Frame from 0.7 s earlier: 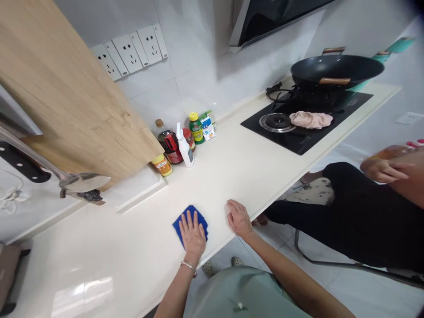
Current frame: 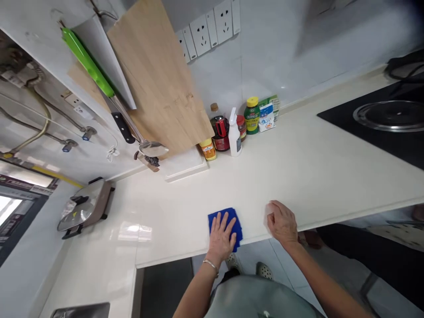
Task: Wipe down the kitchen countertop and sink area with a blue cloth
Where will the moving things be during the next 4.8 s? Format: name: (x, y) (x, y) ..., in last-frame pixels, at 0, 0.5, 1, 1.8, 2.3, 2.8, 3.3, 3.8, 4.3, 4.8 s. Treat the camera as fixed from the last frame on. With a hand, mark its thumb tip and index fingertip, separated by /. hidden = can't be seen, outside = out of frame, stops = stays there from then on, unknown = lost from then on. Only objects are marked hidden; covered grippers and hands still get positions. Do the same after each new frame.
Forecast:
blue cleaning cloth: (225, 228) (167, 237) (177, 215) (198, 180) (198, 196) (200, 199) (198, 194) (205, 192) (207, 190) (202, 190)
left hand: (233, 235)/(234, 219) (173, 238)/(172, 227) (183, 215)/(181, 205) (203, 181)/(205, 173) (206, 199)/(205, 188) (192, 191)/(191, 185) (197, 185)/(196, 185) (199, 203)/(203, 203) (213, 195)/(216, 191) (185, 189)/(189, 187)

